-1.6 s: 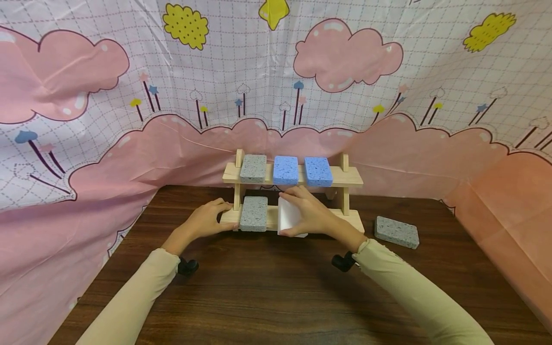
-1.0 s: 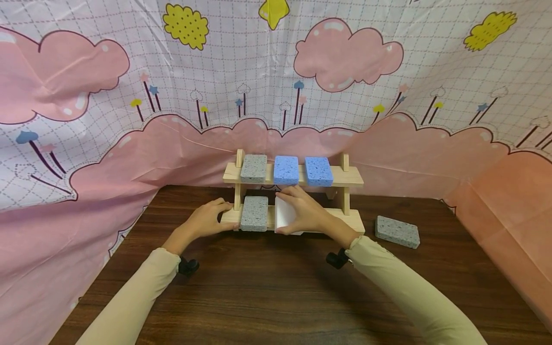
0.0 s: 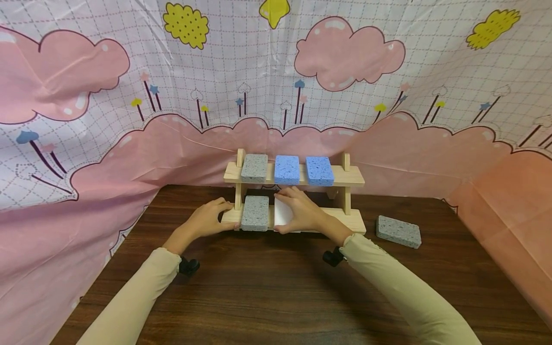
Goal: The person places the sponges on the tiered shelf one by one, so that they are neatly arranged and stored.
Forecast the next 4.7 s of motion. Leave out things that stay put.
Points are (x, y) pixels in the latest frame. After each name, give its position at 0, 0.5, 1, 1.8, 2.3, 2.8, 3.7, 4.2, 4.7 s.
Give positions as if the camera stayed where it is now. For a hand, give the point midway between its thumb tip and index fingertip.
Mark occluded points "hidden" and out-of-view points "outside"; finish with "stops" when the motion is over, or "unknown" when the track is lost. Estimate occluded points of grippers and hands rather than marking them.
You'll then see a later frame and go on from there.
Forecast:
right hand: (279, 210) (278, 210) (277, 210) (277, 210) (277, 210) (277, 209) (293, 214) (306, 221) (330, 227)

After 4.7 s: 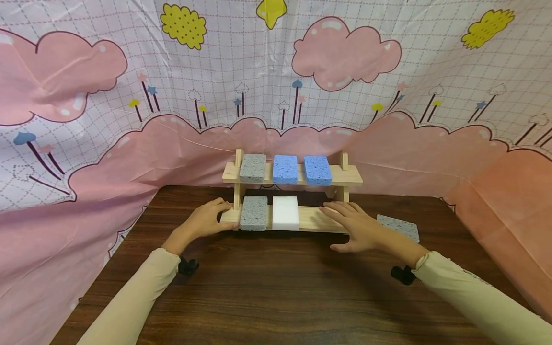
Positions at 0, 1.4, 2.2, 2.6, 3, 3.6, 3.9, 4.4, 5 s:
gray speckled sponge: (398, 229) (398, 229) (398, 229) (396, 231) (394, 234) (394, 237) (392, 233) (389, 222) (387, 210)
right hand: (328, 226) (395, 236) (398, 232) (401, 230) (395, 234) (393, 236) (391, 233) (388, 223) (386, 212)

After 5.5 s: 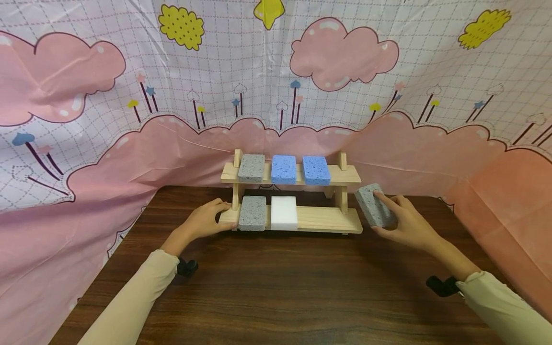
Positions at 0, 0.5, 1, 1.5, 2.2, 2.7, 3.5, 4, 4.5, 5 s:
gray speckled sponge: (376, 206) (366, 209) (358, 210) (348, 211) (334, 213) (328, 215) (324, 214) (322, 212) stops
right hand: (375, 209) (366, 213) (359, 215) (349, 215) (335, 218) (329, 220) (327, 218) (325, 217) (323, 217) (321, 216)

